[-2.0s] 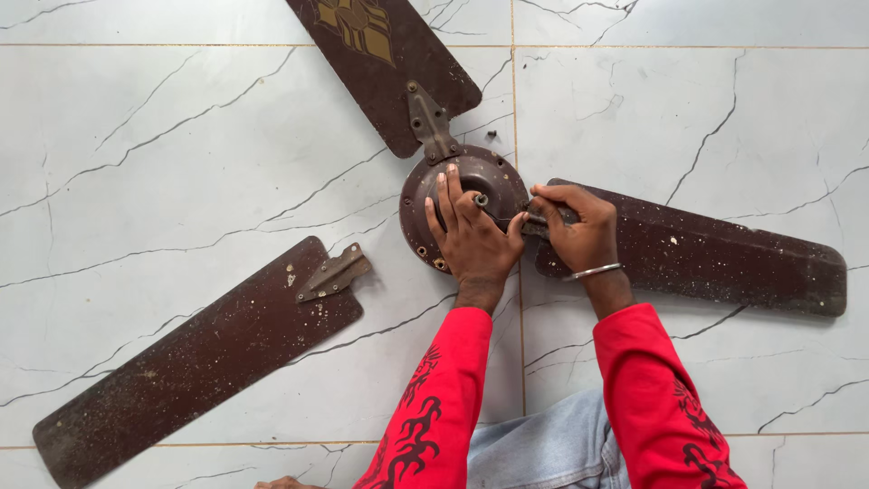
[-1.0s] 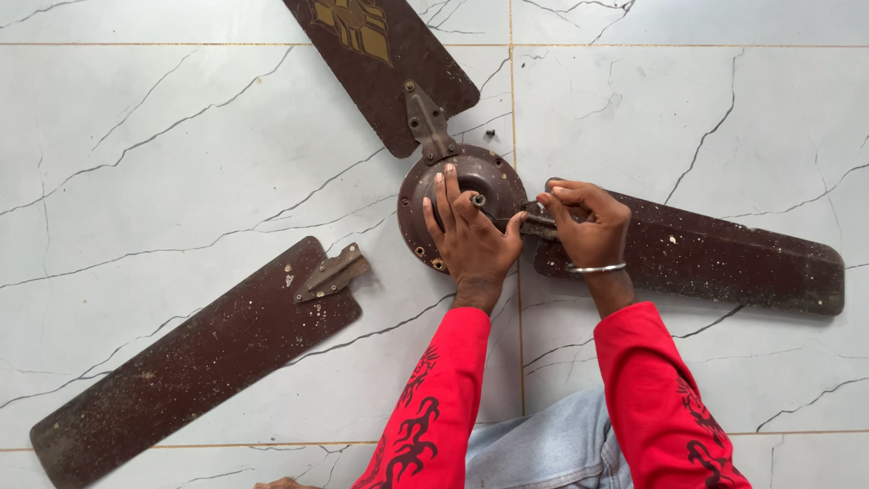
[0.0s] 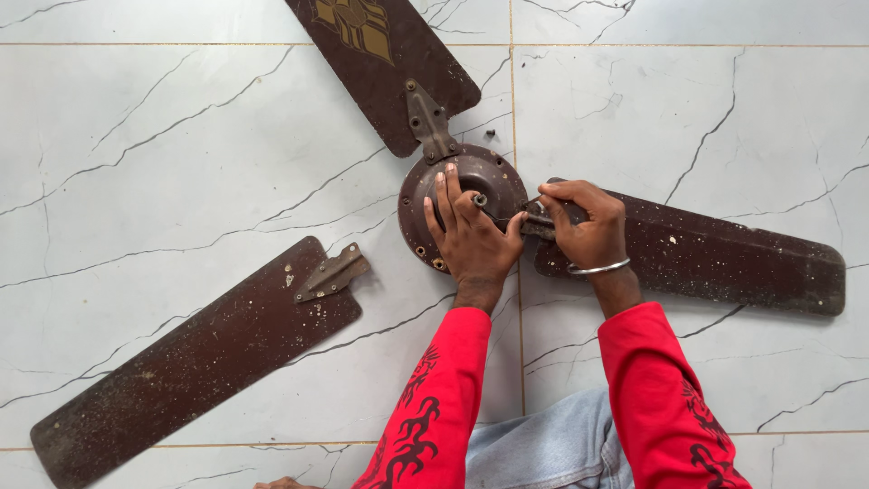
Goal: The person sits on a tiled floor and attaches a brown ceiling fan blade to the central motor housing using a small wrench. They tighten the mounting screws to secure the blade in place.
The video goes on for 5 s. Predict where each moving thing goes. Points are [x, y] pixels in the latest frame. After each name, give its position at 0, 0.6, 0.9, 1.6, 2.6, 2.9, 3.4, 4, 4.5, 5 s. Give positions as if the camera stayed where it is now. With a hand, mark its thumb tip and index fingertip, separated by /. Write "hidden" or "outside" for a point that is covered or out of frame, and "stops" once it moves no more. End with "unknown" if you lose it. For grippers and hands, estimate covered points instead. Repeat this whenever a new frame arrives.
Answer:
right hand: [542, 196]/[544, 188] [539, 195]/[550, 192] [545, 189]/[562, 193] [547, 197]/[557, 190] [548, 203]/[550, 189] [546, 201]/[550, 188] [549, 192]/[561, 195] [537, 200]/[536, 189] [536, 193]/[549, 190] [543, 198]/[554, 190]

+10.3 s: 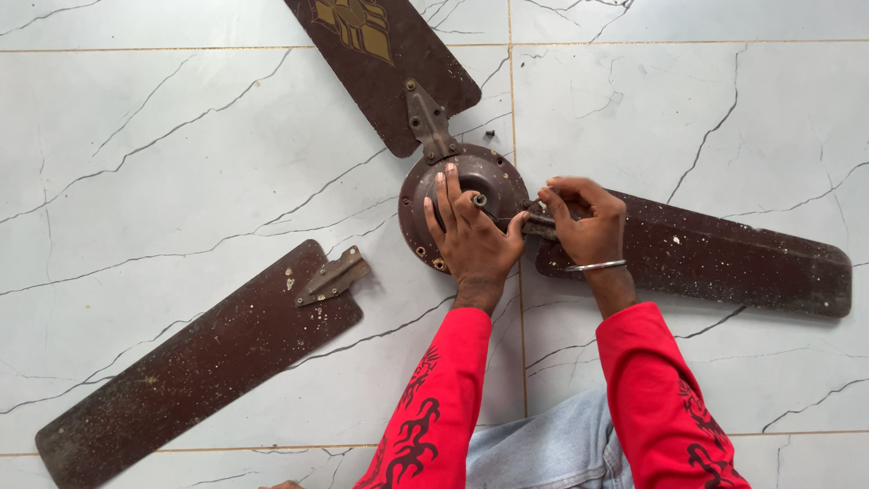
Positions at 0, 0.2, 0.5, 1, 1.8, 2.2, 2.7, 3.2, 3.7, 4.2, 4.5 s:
right hand: [544, 193]/[551, 184] [550, 195]/[557, 187] [547, 198]/[554, 190] [546, 197]/[548, 186] [544, 193]/[554, 189] [548, 197]/[560, 194] [545, 192]/[564, 197] [551, 188]/[566, 185] [542, 198]/[545, 184] [543, 195]/[555, 193] [524, 197]/[544, 197]

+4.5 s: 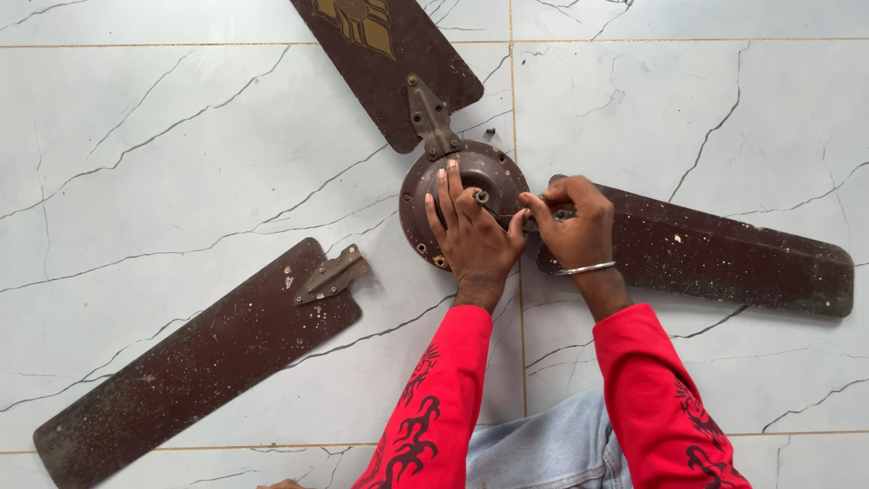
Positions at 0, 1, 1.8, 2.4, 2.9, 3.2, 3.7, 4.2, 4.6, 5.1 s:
right hand: [526, 195]/[546, 196] [553, 189]/[562, 186] [542, 193]/[545, 181] [548, 194]/[552, 181] [542, 194]/[555, 191] [540, 193]/[553, 189] [546, 196]/[551, 184] [538, 195]/[543, 185] [535, 194]/[544, 187] [546, 193]/[548, 184]

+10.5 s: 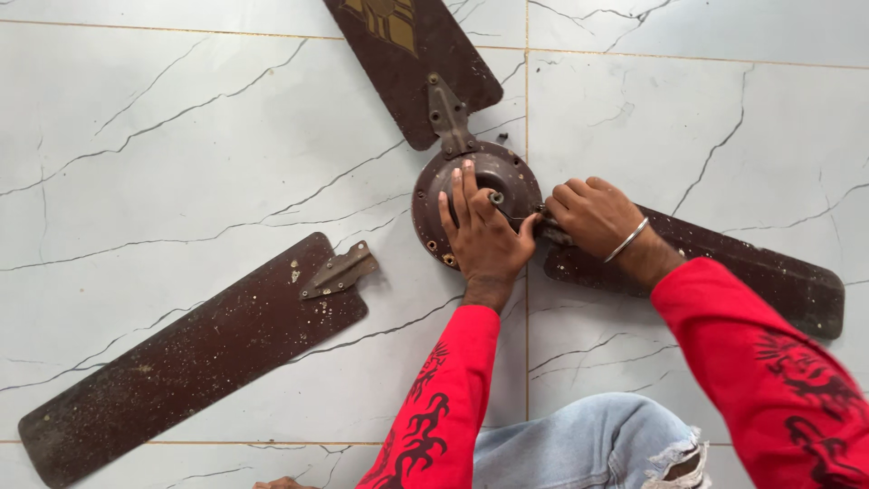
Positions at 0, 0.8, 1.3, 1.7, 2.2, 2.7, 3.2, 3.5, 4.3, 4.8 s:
small screwdriver: [545, 208] [551, 255] [555, 283] [513, 295] [481, 322] [479, 314] [538, 262] [534, 266] [530, 278] [529, 280]
small dark mounting screw: [540, 208] hidden hidden [503, 291] hidden hidden hidden [469, 316] stops
left hand: [533, 214]/[492, 191] [531, 212]/[488, 191] [523, 206]/[478, 183] [511, 209]/[469, 167] [509, 214]/[467, 178] [509, 217]/[463, 172] [505, 227]/[463, 178] [505, 227]/[464, 180] [505, 230]/[465, 177] [504, 231]/[466, 173]
right hand: [562, 213]/[562, 209] [546, 188]/[554, 201] [542, 286]/[537, 284] [498, 307]/[503, 293] [470, 326]/[475, 313] [479, 324]/[481, 309] [525, 264]/[534, 256] [522, 270]/[529, 258] [523, 285]/[525, 272] [525, 288]/[526, 276]

